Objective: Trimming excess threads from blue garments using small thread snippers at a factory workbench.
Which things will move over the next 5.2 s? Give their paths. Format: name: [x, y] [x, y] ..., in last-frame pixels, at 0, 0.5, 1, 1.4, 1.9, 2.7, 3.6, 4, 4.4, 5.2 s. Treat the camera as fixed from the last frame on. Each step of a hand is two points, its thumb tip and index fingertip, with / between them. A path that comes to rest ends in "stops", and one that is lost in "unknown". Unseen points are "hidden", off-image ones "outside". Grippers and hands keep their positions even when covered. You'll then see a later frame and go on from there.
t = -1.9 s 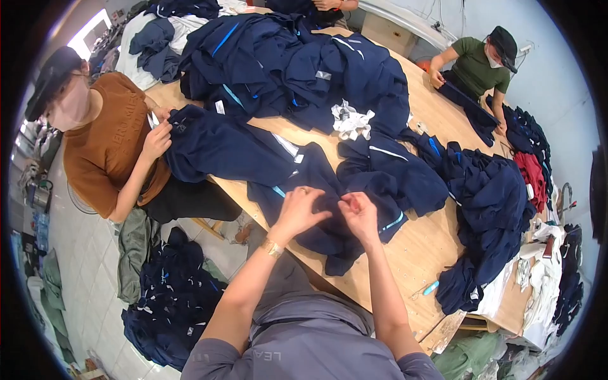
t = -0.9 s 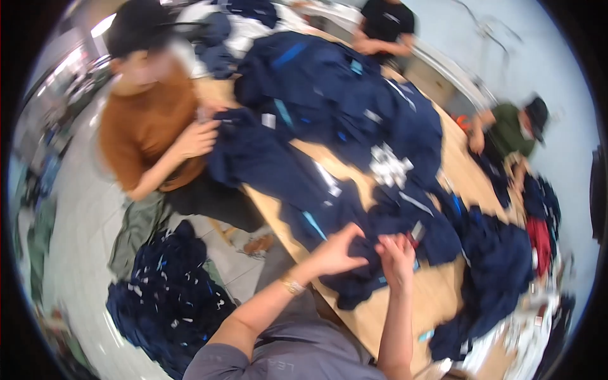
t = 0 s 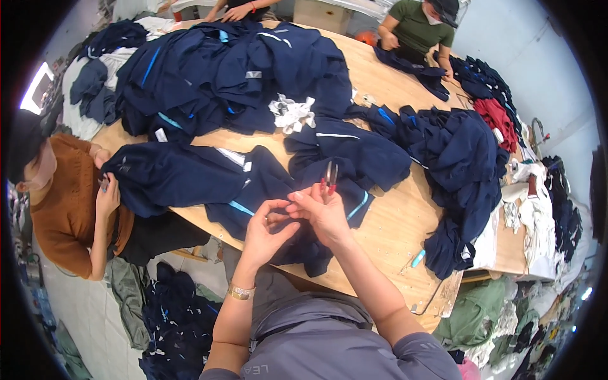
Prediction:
red thread snippers: [329, 180] [334, 187] [321, 209] [335, 211] [312, 222] [311, 223] [337, 196] [316, 207] [309, 220] [332, 211]
left hand: [298, 227]/[288, 204] [294, 229]/[272, 218] [284, 233]/[277, 220] [282, 220]/[278, 215] [284, 231]/[285, 214] [289, 236]/[291, 223] [293, 234]/[295, 222] [291, 232]/[293, 219] [295, 234]/[297, 221] [276, 229]/[277, 216]
right hand: [299, 192]/[297, 196] [308, 194]/[310, 202] [293, 220]/[294, 213] [313, 218]/[324, 230] [302, 235]/[328, 232] [303, 238]/[330, 229] [316, 195]/[317, 196] [309, 217]/[324, 214] [307, 233]/[325, 221] [312, 218]/[315, 204]

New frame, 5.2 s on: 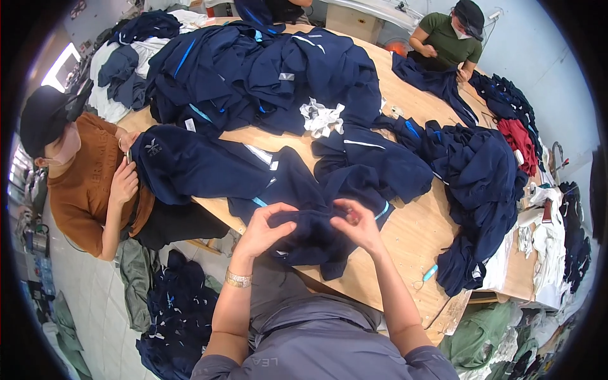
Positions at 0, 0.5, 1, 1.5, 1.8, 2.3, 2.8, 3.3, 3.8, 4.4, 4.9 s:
red thread snippers: [352, 217] [337, 221] [339, 225] [386, 217] [372, 230] [340, 224] [339, 205] [349, 195] [346, 191] [338, 214] [326, 221]
left hand: [296, 227]/[299, 215] [304, 232]/[297, 220] [311, 237]/[311, 217] [310, 229]/[311, 220] [307, 230]/[314, 217] [306, 230]/[311, 220] [307, 229]/[307, 215] [317, 228]/[313, 211] [314, 229]/[317, 207] [309, 232]/[319, 209] [310, 237]/[320, 211]
right hand: [332, 221]/[336, 208] [325, 224]/[326, 218] [318, 226]/[315, 213] [365, 230]/[358, 228] [367, 231]/[356, 238] [328, 234]/[351, 229] [321, 209]/[322, 211] [328, 202]/[328, 205] [327, 196]/[328, 198] [334, 217]/[346, 218] [319, 233]/[338, 223]

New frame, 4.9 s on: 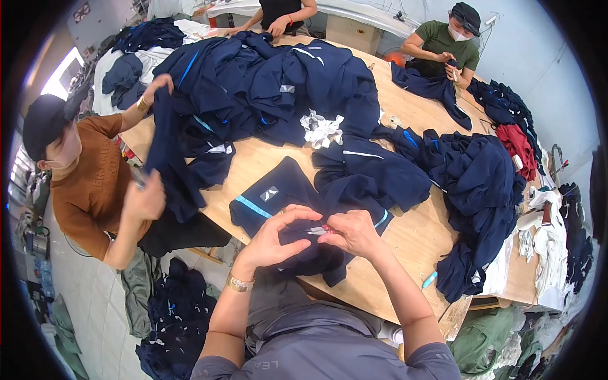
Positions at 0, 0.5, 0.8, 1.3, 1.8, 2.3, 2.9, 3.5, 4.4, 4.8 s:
red thread snippers: [324, 230] [362, 202] [317, 227] [349, 224] [385, 213] [366, 211] [387, 203] [377, 204] [373, 225] [377, 227]
navy shorts with light blue stripes: [306, 233] [324, 230] [324, 230] [324, 230] [324, 230] [372, 216] [336, 241] [336, 241] [335, 235] [337, 240]
left hand: [308, 246]/[318, 220] [310, 246]/[306, 192] [299, 237]/[310, 203] [318, 194]/[316, 186] [333, 228]/[342, 215] [328, 198]/[327, 185] [330, 233]/[322, 212] [333, 224]/[327, 191] [343, 235]/[340, 217] [346, 227]/[335, 219]
right hand: [317, 241]/[336, 232] [358, 205]/[350, 216] [308, 240]/[312, 225] [336, 226]/[343, 229] [375, 210]/[370, 219] [361, 219]/[358, 220] [382, 206]/[374, 203] [372, 210]/[365, 207] [343, 224]/[353, 216] [352, 228]/[357, 217]

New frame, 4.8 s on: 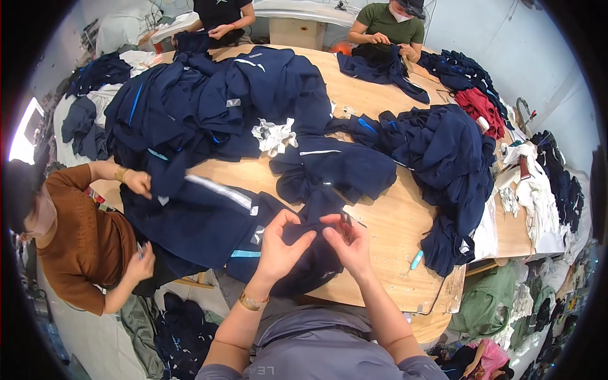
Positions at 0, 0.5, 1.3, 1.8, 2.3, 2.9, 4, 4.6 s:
red thread snippers: [346, 226] [369, 224] [326, 236] [318, 232] [333, 201] [316, 217] [318, 222] [330, 207]
navy shorts with light blue stripes: [309, 247] [308, 248] [299, 254] [300, 258] [302, 253] [298, 249] [295, 249] [301, 246]
left hand: [313, 234]/[301, 227] [312, 233]/[306, 223] [313, 238]/[304, 232] [314, 239]/[305, 231] [306, 222]/[302, 214] [293, 206]/[291, 207] [280, 199]/[281, 198] [303, 226]/[303, 221]
right hand: [319, 233]/[322, 221] [345, 228]/[343, 232] [315, 242]/[324, 227] [306, 233]/[305, 223] [311, 212]/[309, 213] [313, 225]/[330, 225] [301, 229]/[305, 221] [321, 216]/[328, 219]

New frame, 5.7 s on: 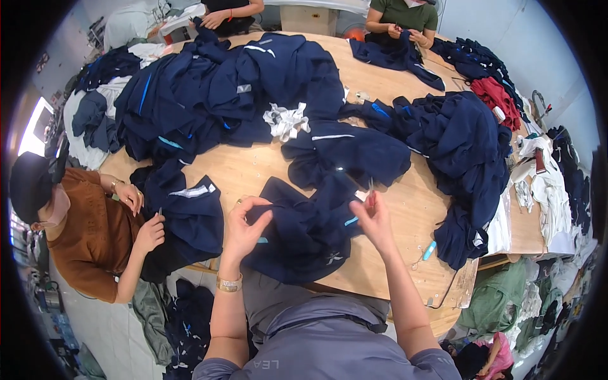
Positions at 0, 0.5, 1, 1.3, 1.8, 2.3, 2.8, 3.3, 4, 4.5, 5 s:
red thread snippers: [371, 198] [348, 221] [361, 219] [353, 211] [339, 228] [388, 200] [341, 217] [346, 249] [335, 216] [333, 223] [332, 223]
left hand: [270, 215]/[267, 208] [293, 229]/[286, 214] [296, 230]/[294, 221] [308, 239]/[299, 224] [316, 236]/[305, 228] [310, 232]/[301, 226] [311, 237]/[308, 229] [305, 226]/[302, 220] [304, 229]/[306, 221] [311, 231]/[311, 222] [314, 233]/[314, 222]
right hand: [353, 203]/[364, 207] [329, 234]/[343, 225] [348, 227]/[356, 223] [323, 226]/[339, 216] [315, 230]/[326, 217] [354, 201]/[372, 208] [316, 226]/[326, 216] [324, 259]/[336, 246] [326, 227]/[345, 221] [324, 234]/[344, 224] [325, 234]/[346, 223]

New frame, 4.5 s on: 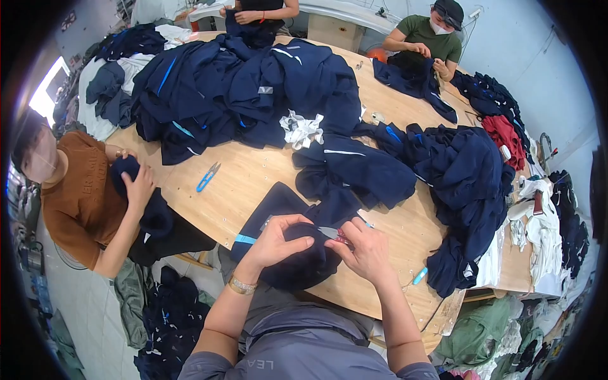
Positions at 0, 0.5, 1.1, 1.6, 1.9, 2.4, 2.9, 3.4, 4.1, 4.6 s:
red thread snippers: [335, 236] [335, 235] [334, 236] [333, 237] [361, 206] [335, 235] [351, 233] [359, 221] [351, 220] [376, 217]
left hand: [313, 241]/[314, 231] [316, 242]/[318, 232] [312, 240]/[314, 230] [312, 240]/[313, 230] [281, 225]/[280, 217] [293, 244]/[292, 227] [286, 249]/[288, 238] [311, 247]/[307, 240] [312, 241]/[312, 231] [315, 237]/[316, 228]

